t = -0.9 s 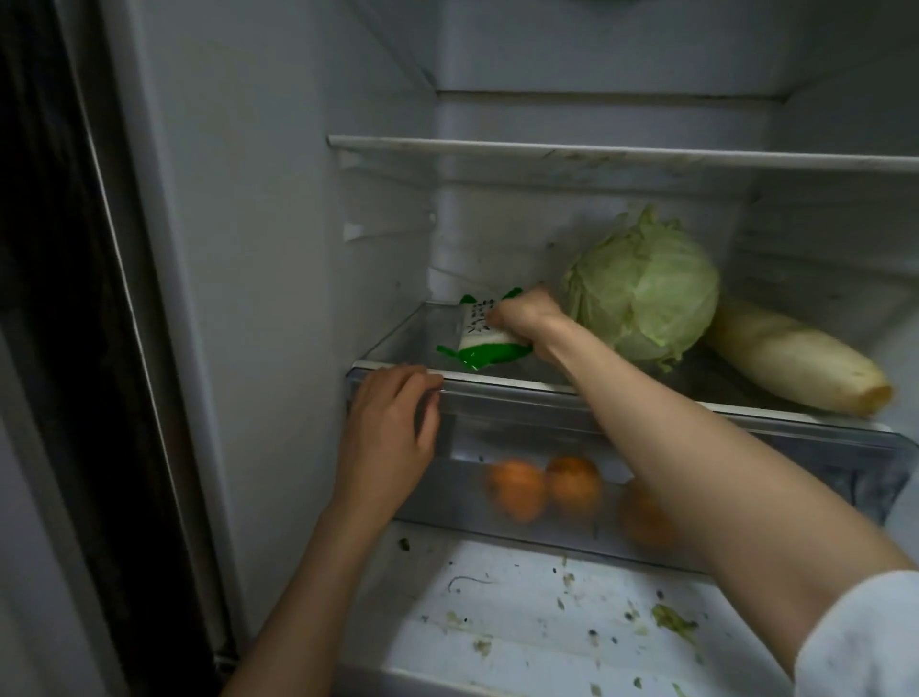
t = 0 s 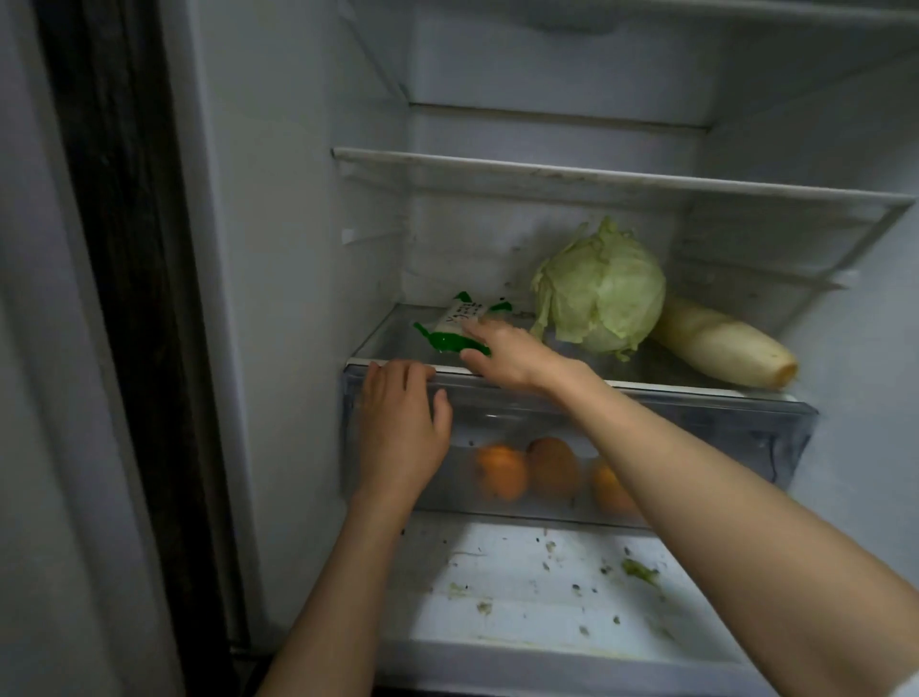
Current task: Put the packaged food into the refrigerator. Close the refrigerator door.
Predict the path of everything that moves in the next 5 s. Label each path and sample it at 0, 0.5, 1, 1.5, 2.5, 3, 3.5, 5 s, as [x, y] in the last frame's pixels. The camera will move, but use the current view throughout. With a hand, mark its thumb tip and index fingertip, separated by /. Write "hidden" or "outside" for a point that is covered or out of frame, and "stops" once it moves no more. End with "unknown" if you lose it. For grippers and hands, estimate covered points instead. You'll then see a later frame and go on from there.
refrigerator door with torn white and cream papers: [57, 402] [57, 402] [57, 402] outside hidden hidden hidden [229, 14]
left hand: [437, 392]/[425, 384] [558, 492]/[519, 399] unknown
right hand: [463, 351]/[460, 316] [623, 495]/[630, 380] unknown

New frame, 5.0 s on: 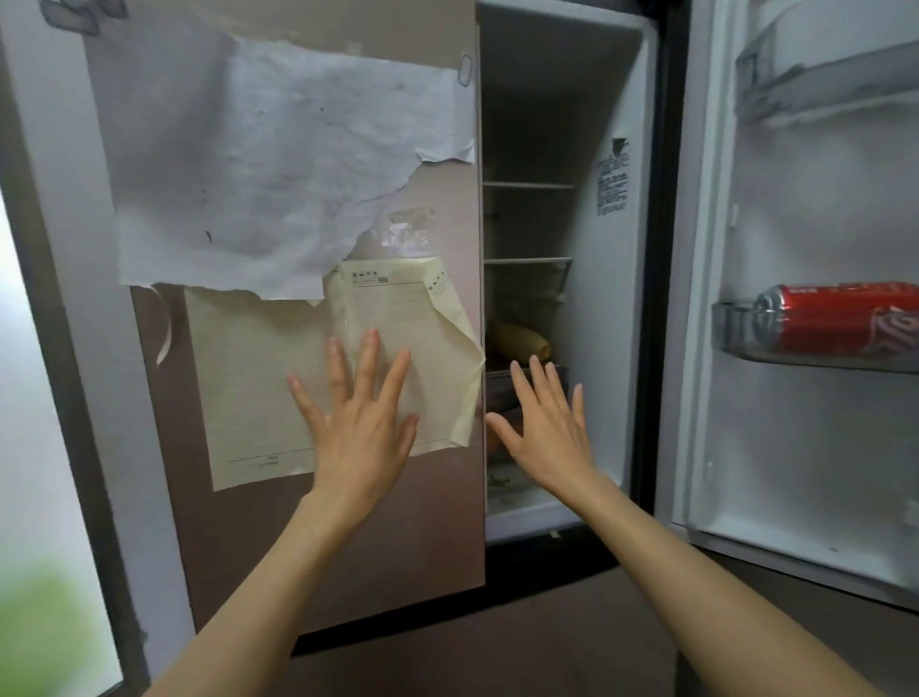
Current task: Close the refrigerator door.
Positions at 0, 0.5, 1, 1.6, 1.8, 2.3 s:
refrigerator door with torn white and cream papers: [302, 266] [406, 263] stops
refrigerator door with cream paper and blue sticker: [811, 273] [811, 273] [811, 273] [765, 273] [709, 277] [614, 261]
left hand: [410, 418]/[401, 350] [718, 394]/[734, 320] [857, 370]/[852, 302] [654, 362]/[596, 312] [558, 381]/[537, 321] [410, 389]/[402, 325]
right hand: [490, 406]/[516, 353] [834, 362]/[834, 315] outside/[910, 307] [842, 405]/[857, 320] [721, 431]/[719, 351] [532, 383]/[539, 318]

